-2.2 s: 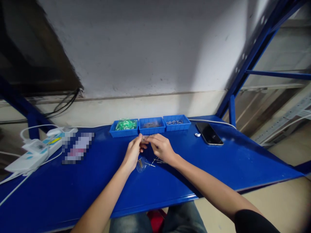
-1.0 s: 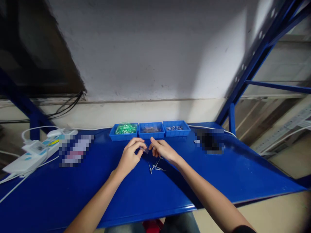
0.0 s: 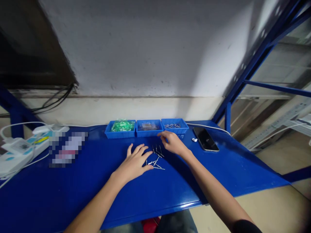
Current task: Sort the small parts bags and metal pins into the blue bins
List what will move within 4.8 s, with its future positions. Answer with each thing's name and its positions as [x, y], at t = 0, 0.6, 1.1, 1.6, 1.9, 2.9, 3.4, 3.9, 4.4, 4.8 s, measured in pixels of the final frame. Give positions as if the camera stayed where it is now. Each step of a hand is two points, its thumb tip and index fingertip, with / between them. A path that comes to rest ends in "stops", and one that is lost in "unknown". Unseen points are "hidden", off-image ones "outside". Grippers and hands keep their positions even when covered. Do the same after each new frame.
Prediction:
metal pin: hidden [144, 152] [152, 143] hidden hidden hidden hidden hidden hidden hidden
metal pin: hidden hidden hidden [153, 151] [149, 144] hidden hidden hidden hidden hidden
metal pin: hidden hidden hidden hidden hidden [151, 152] [169, 129] hidden hidden hidden
metal pin: hidden hidden hidden hidden hidden hidden hidden [151, 152] [164, 130] hidden
left hand: [153, 166]/[154, 152] [140, 151]/[141, 154] [145, 146]/[148, 148] [147, 148]/[149, 151] [144, 144]/[147, 143] [147, 149]/[147, 153] [153, 156]/[152, 155] [146, 150]/[147, 152] [154, 153]/[154, 153] [157, 162]/[157, 163]
right hand: [163, 138]/[156, 135] [151, 151]/[148, 145] [157, 142]/[156, 144] [163, 138]/[162, 137] [154, 147]/[152, 145] [162, 140]/[161, 135] [173, 133]/[169, 135] [156, 148]/[156, 141] [174, 130]/[170, 134] [179, 131]/[177, 130]

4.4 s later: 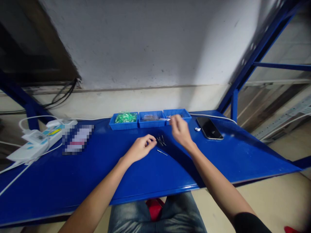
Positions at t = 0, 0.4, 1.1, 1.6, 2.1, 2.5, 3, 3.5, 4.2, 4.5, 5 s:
metal pin: [163, 153] [163, 151] [219, 104] hidden hidden hidden hidden hidden hidden hidden hidden
metal pin: hidden hidden hidden hidden hidden [162, 146] [152, 135] [211, 109] hidden hidden hidden
metal pin: hidden hidden hidden hidden hidden hidden hidden hidden [156, 133] [188, 113] hidden
left hand: [156, 142]/[156, 142] [159, 150]/[159, 152] [154, 140]/[157, 137] [148, 141]/[149, 142] [153, 138]/[155, 137] [160, 147]/[161, 148] [148, 135]/[152, 135] [156, 136]/[161, 136] [153, 129]/[153, 137] [158, 136]/[160, 136] [157, 134]/[157, 138]
right hand: [174, 118]/[171, 122] [181, 121]/[179, 120] [221, 112]/[210, 107] [154, 143]/[156, 141] [186, 116]/[180, 119] [179, 120]/[182, 118] [156, 137]/[155, 135] [214, 113]/[206, 110] [159, 133]/[159, 135] [192, 114]/[188, 120] [164, 129]/[165, 128]

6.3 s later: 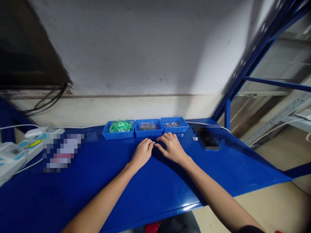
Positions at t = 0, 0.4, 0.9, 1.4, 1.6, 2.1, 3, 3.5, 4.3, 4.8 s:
blue plastic bin: [149, 127] [149, 127] [149, 127] [150, 131] [151, 140] [145, 146] [155, 140] [142, 137] [151, 122] [149, 123]
blue plastic bin: [174, 125] [174, 125] [174, 125] [178, 133] [187, 147] [184, 146] [179, 141] [179, 137] [178, 122] [172, 123]
metal pin: hidden [154, 145] [184, 121] hidden hidden hidden hidden hidden hidden hidden
left hand: [154, 142]/[154, 148] [152, 139]/[153, 149] [148, 146]/[153, 132] [154, 142]/[148, 131] [146, 143]/[143, 135] [142, 161]/[143, 161] [156, 158]/[147, 140] [139, 153]/[131, 135] [150, 121]/[144, 114] [150, 131]/[162, 126]
right hand: [158, 144]/[158, 142] [154, 146]/[158, 148] [189, 119]/[192, 123] [180, 134]/[180, 141] [196, 152]/[196, 150] [201, 151]/[199, 147] [181, 156]/[193, 144] [186, 152]/[191, 138] [190, 118]/[190, 121] [184, 123]/[183, 119]

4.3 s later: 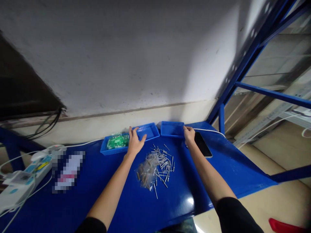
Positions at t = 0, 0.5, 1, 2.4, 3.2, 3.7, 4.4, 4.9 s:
blue plastic bin: [115, 144] [115, 144] [115, 144] [114, 166] [132, 166] [137, 152] [101, 149] [118, 142]
blue plastic bin: [173, 129] [167, 131] [170, 134] stops
left hand: [145, 135]/[138, 127] [145, 144]/[157, 137] [146, 148]/[154, 144] [110, 181]/[102, 158] [124, 180]/[142, 162] [127, 169]/[145, 158] [89, 159]/[86, 151] [106, 152]/[107, 140]
right hand: [184, 126]/[184, 128] [179, 131]/[178, 126] [180, 133]/[179, 128] [140, 218]/[137, 199] [139, 165]/[142, 154] [144, 163]/[154, 150] [132, 170]/[135, 161] [156, 138]/[158, 134]

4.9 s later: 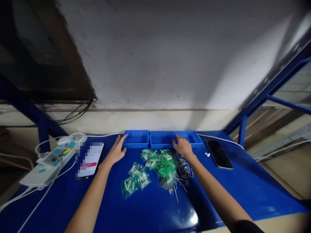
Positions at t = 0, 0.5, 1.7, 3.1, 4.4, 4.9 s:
small green parts bag: hidden hidden hidden [165, 232] [150, 168] hidden
left hand: [126, 146]/[128, 135] [153, 144]/[152, 137] [146, 161]/[149, 156] outside/[154, 228] [150, 174]/[145, 166] [155, 141]/[155, 140]
right hand: [175, 139]/[176, 136] [175, 138]/[176, 132] [189, 154]/[187, 151] [202, 226]/[195, 213] [206, 147]/[211, 143] [178, 140]/[171, 141]

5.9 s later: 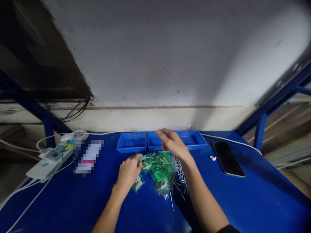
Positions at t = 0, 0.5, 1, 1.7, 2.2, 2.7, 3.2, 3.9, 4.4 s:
small green parts bag: [144, 161] [158, 125] [145, 133] [129, 144] stops
small green parts bag: hidden hidden hidden [163, 149] [141, 127] [140, 139] [140, 139] [140, 139] hidden
small green parts bag: hidden hidden hidden hidden hidden hidden [159, 132] [132, 136] [138, 140]
left hand: [140, 162]/[143, 157] [154, 128]/[156, 128] [137, 138]/[133, 130] [160, 135]/[162, 144] [138, 134]/[138, 129] [152, 159]/[156, 156] [154, 140]/[164, 133] [139, 143]/[136, 132] [137, 150]/[139, 146]
right hand: [158, 132]/[155, 137] [164, 131]/[159, 126] [165, 152]/[161, 143] [170, 149]/[168, 150] [168, 137]/[162, 132] [168, 142]/[163, 135] [164, 129]/[158, 135] [162, 136]/[157, 130] [154, 136]/[153, 146]

